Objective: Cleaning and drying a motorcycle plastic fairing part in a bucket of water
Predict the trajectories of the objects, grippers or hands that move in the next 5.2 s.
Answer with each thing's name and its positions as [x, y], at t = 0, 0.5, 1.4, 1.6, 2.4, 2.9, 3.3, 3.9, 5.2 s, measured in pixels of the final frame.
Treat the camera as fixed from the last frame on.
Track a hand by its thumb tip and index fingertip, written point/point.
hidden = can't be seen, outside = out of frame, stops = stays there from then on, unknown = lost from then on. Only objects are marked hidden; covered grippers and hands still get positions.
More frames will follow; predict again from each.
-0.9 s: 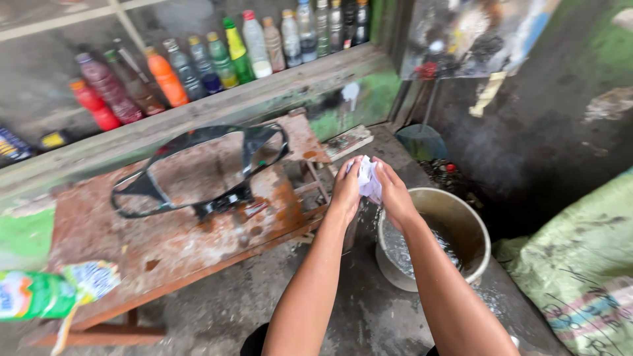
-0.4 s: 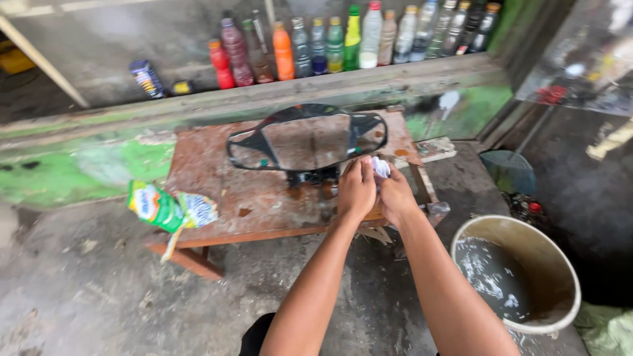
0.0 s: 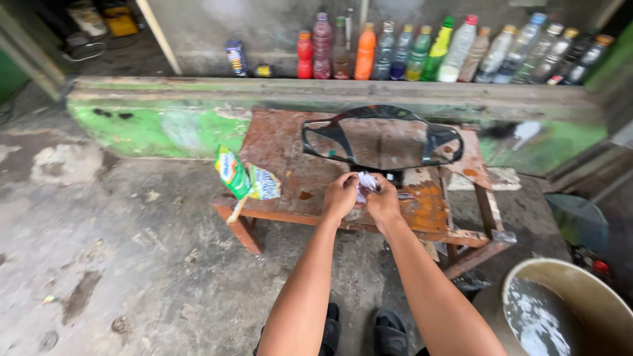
crumpled white cloth: [365, 184] [315, 183] [299, 181] [304, 180] [322, 175] [310, 181] [308, 188] [307, 189] [302, 182]
green Mama dish soap pouch: [231, 172] [231, 172] [234, 170] [233, 167] [301, 171] [289, 166] [283, 166] [280, 161] [261, 172]
left hand: [359, 179]/[361, 175] [302, 174]/[305, 173] [242, 183]/[228, 185] [232, 175]/[230, 177] [300, 185]/[304, 180] [265, 159]/[270, 178] [275, 165]/[260, 165] [274, 164]/[257, 156] [242, 172]/[253, 176]
right hand: [360, 186]/[360, 176] [319, 174]/[316, 170] [300, 177]/[308, 172] [306, 177]/[314, 172] [311, 168]/[319, 169] [311, 162]/[310, 166] [306, 167]/[306, 172] [317, 168]/[307, 173] [315, 161]/[302, 168]

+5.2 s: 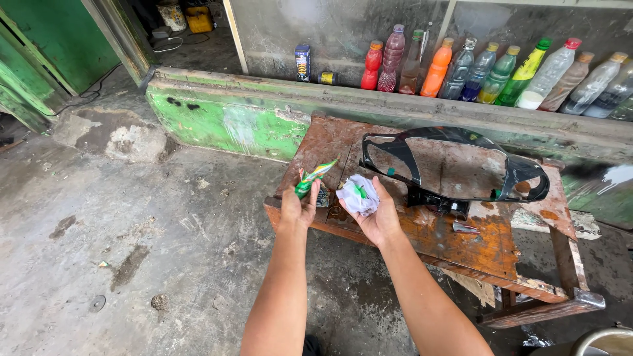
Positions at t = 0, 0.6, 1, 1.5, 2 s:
green Mama dish soap pouch: [314, 178] [293, 169] [286, 166] [282, 165] [279, 164]
left hand: [295, 176]/[305, 181] [271, 180]/[287, 180] [275, 173]/[282, 173] [264, 181]/[273, 176] [289, 177]/[297, 175]

